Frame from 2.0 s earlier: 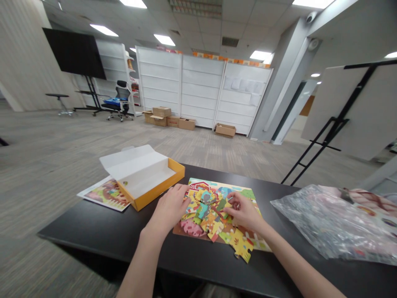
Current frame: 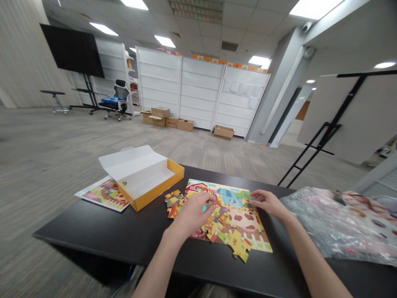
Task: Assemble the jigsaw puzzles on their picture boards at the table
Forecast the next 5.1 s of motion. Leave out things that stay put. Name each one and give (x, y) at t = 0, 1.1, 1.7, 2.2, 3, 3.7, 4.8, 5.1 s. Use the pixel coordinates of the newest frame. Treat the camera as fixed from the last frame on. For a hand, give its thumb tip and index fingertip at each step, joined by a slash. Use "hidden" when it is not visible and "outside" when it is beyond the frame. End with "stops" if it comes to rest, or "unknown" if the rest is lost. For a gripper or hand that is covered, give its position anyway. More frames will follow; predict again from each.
teal puzzle piece with gray circle: (205, 198) (205, 198) (205, 198) (206, 199) (205, 198) (200, 194) (197, 190) (189, 188)
left hand: (214, 206)/(216, 204) (217, 237)/(213, 219) (192, 221)/(196, 209) (156, 222)/(159, 207) (185, 216)/(191, 205) (203, 211)/(203, 200) (203, 212)/(198, 201) (203, 207)/(199, 193)
right hand: (250, 202)/(250, 198) (243, 200)/(243, 202) (240, 197)/(240, 201) (208, 202)/(205, 197) (211, 201)/(212, 196) (210, 202)/(210, 196) (210, 196)/(210, 196) (214, 192)/(215, 191)

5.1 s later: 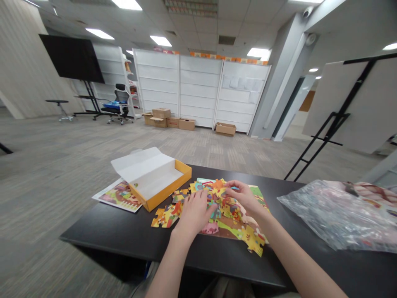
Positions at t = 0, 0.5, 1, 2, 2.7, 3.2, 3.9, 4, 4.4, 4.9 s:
orange and yellow puzzle piece: (218, 188) (221, 195) (236, 179) (237, 179) (257, 186) (266, 191) (290, 205) stops
yellow patterned puzzle piece: hidden hidden hidden hidden (231, 211) (231, 211) (230, 211) (229, 210) (229, 207) (274, 201)
yellow-green joined puzzle pieces: (252, 239) (252, 239) (252, 239) (233, 217) hidden hidden hidden hidden hidden hidden
teal pond puzzle piece: hidden hidden hidden hidden (212, 211) (212, 211) (211, 204) (211, 202) (212, 196) (190, 189)
left hand: (214, 204)/(209, 191) (220, 205)/(219, 186) (247, 240)/(246, 219) (235, 223)/(236, 206) (189, 199)/(191, 190) (202, 198)/(203, 195) (209, 210)/(211, 196) (208, 208)/(211, 196) (211, 197)/(211, 195) (195, 189)/(190, 184)
right hand: (225, 190)/(225, 188) (223, 193)/(221, 186) (239, 176)/(239, 174) (239, 176)/(239, 174) (258, 182)/(253, 183) unknown

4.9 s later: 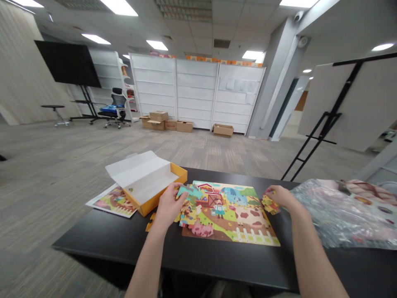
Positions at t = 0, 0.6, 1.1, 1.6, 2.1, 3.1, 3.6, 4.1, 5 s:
teal pond puzzle piece: (184, 193) (215, 218) (218, 221) (218, 219) (225, 223) (209, 224) (211, 224) (217, 225) (210, 228)
teal and green puzzle piece: (195, 193) (204, 209) (215, 200) (227, 201) (224, 202) (223, 222) (223, 223) (226, 226) (221, 226)
left hand: (190, 193)/(185, 187) (209, 211)/(205, 211) (214, 201)/(211, 198) (215, 224)/(216, 215) (216, 232)/(219, 228) (210, 234)/(211, 214) (214, 231)/(213, 221) (218, 236)/(218, 220) (191, 230)/(191, 213)
right hand: (267, 193)/(266, 194) (266, 191)/(268, 192) (216, 204)/(212, 197) (228, 194)/(225, 193) (225, 196)/(225, 198) (224, 224)/(224, 217) (225, 224)/(224, 218) (225, 217)/(225, 219) (213, 244)/(209, 223)

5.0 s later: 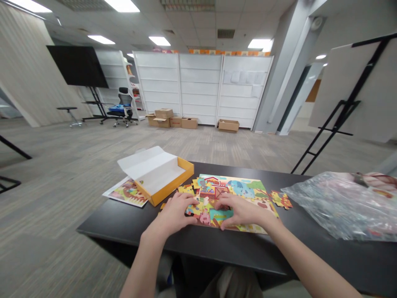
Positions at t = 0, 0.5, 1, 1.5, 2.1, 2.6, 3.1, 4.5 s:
teal pond puzzle piece: (217, 218) (210, 216) (206, 217) (199, 217) (201, 219) (201, 219) (201, 219) hidden
teal and green puzzle piece: (228, 217) (221, 215) (217, 219) (211, 219) (215, 222) stops
yellow illustrated puzzle piece: hidden hidden hidden hidden (199, 194) (203, 193) (239, 193) (246, 195)
left hand: (199, 219)/(199, 204) (199, 205)/(200, 199) (190, 200)/(195, 197) (188, 206)/(190, 205) (192, 201)/(190, 199) (197, 196)/(197, 199) (209, 195)/(211, 191) (227, 206)/(232, 197)
right hand: (221, 233)/(217, 213) (210, 229)/(207, 213) (208, 231)/(204, 217) (201, 228)/(198, 216) (201, 203)/(200, 193) (204, 198)/(200, 191) (240, 187)/(236, 180) (247, 185)/(249, 190)

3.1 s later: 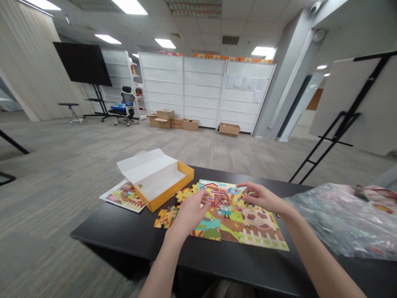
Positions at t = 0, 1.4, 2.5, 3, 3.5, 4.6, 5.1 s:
yellow illustrated puzzle piece: (239, 202) (247, 203) (241, 204) (233, 199) (230, 199) stops
left hand: (209, 203)/(211, 199) (227, 215)/(232, 206) (220, 203)/(228, 194) (220, 204)/(227, 201) stops
right hand: (241, 197)/(236, 188) (248, 194)/(250, 199) (245, 199)/(246, 203) (236, 202)/(232, 198) (233, 206)/(230, 197) (230, 206)/(226, 197) (230, 207)/(227, 198)

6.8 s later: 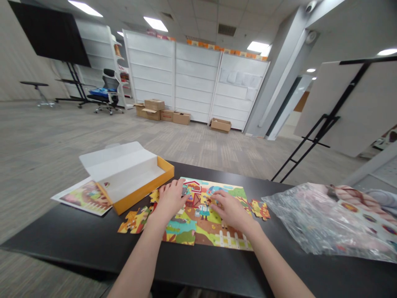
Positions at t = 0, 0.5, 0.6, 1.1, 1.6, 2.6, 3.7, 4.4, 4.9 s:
teal puzzle piece with gray circle: (185, 190) (203, 194) (208, 195) (203, 215) (201, 218) (188, 215) stops
cream and yellow puzzle piece: hidden hidden hidden (178, 210) (173, 210) (175, 213) (176, 213) (176, 210) (182, 200)
left hand: (187, 193)/(184, 182) (196, 188)/(198, 188) (202, 194)/(206, 193) (170, 222)/(176, 214) (155, 218)/(168, 219) (169, 229)/(170, 219) (172, 243)/(170, 224) (173, 217)/(173, 210) (182, 208)/(181, 198)
right hand: (212, 204)/(209, 200) (215, 194)/(213, 194) (215, 192)/(210, 196) (205, 208)/(205, 201) (204, 210)/(202, 202) (192, 208)/(189, 201) (189, 219)/(189, 210) (190, 209)/(188, 202) (189, 207)/(188, 202)

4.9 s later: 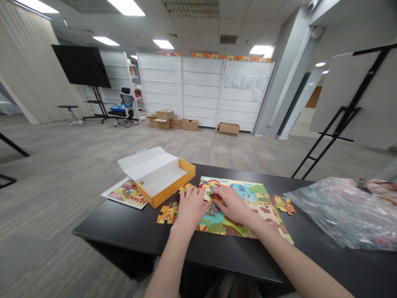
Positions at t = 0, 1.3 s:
left hand: (208, 202)/(206, 193) (213, 195)/(211, 186)
right hand: (215, 201)/(212, 196) (218, 194)/(219, 191)

